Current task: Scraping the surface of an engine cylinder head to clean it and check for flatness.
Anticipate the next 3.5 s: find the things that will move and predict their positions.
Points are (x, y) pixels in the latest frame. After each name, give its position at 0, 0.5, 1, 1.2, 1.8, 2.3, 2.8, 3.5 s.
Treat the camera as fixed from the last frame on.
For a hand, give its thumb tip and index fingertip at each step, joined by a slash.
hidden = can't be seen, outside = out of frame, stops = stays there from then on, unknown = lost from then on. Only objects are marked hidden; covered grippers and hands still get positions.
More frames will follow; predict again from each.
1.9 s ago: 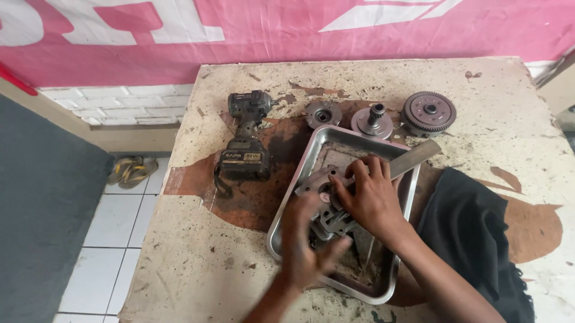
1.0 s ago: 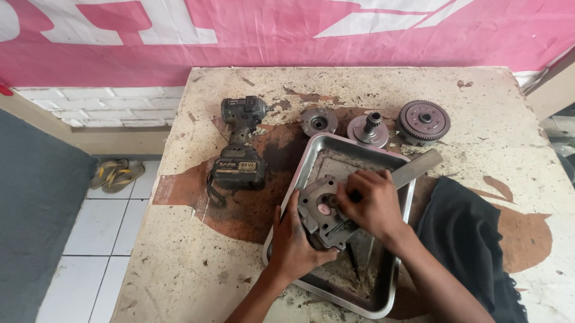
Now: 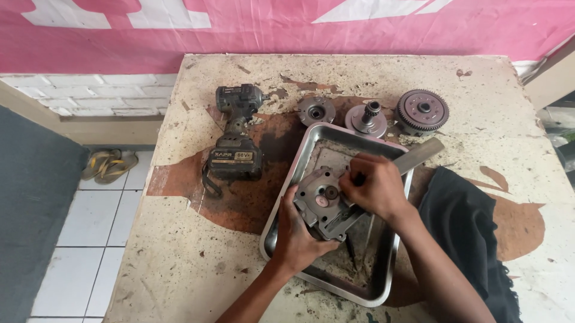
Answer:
flat steel scraper blade: (409, 160) (406, 162) (405, 164) (387, 170) (390, 170) (393, 169) (390, 168) (406, 164)
right hand: (347, 180)/(354, 187) (341, 186)/(348, 193) (345, 184)/(349, 194) (329, 202)/(333, 208) (332, 199)/(339, 208) (333, 200)/(340, 208) (332, 200)/(340, 210) (347, 189)/(357, 198)

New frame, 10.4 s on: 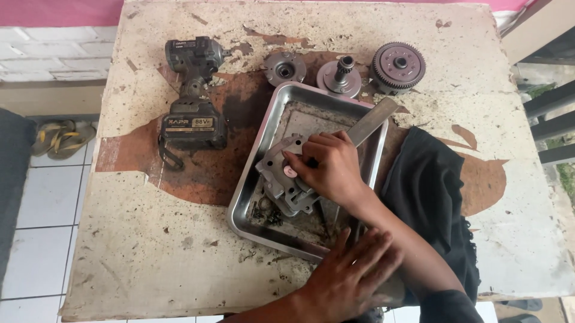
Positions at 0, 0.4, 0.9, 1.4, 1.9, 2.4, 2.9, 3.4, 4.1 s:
flat steel scraper blade: (367, 126) (363, 126) (368, 124) (371, 130) (367, 128) (368, 129) (360, 131) (377, 126) (355, 130)
left hand: (385, 299)/(398, 260) (324, 238)/(272, 167) (300, 212)/(266, 148) (301, 211)/(263, 148) (306, 213)/(262, 148) (307, 214)/(260, 150) stops
right hand: (287, 154)/(309, 167) (295, 153)/(309, 169) (297, 152)/(313, 166) (295, 155)/(309, 164) (299, 150)/(303, 165) (297, 152)/(300, 166) (293, 157)/(296, 166) (302, 146)/(308, 161) (287, 164)/(289, 175)

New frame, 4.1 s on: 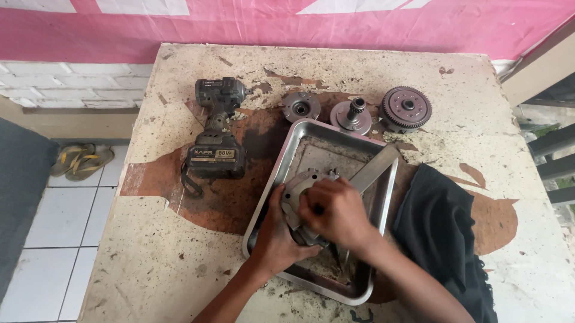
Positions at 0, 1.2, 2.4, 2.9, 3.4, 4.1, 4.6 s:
flat steel scraper blade: (370, 171) (388, 164) (399, 165) (396, 165) stops
right hand: (306, 200)/(308, 210) (324, 184)/(330, 195) (336, 180)/(347, 189) (331, 179)/(339, 190) stops

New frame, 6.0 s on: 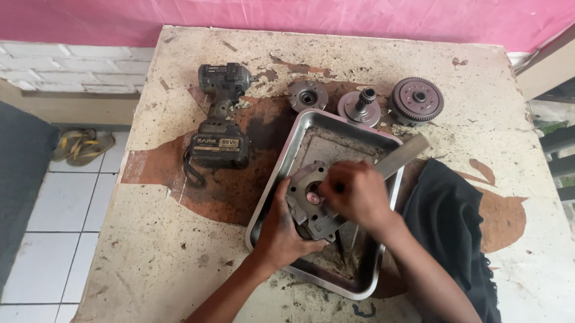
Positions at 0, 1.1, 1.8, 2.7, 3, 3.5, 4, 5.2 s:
flat steel scraper blade: (394, 160) (398, 162) (376, 171) (403, 164) (386, 162) (384, 167) (385, 158) (403, 162)
right hand: (330, 185)/(333, 196) (328, 174)/(345, 190) (307, 196)/(322, 209) (340, 169)/(354, 180) (317, 188)/(329, 198) (313, 192)/(324, 199) (318, 186)/(331, 195) (328, 179)/(341, 185)

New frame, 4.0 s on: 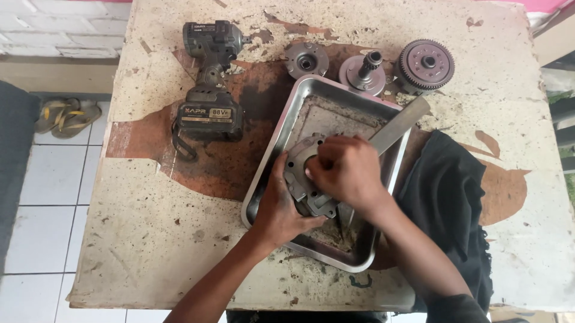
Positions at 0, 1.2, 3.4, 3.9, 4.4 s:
flat steel scraper blade: (393, 129) (412, 134) (412, 126) stops
right hand: (318, 159)/(332, 169) (329, 151)/(342, 158) (328, 144)/(347, 154) (321, 144)/(341, 155) (326, 142)/(346, 151)

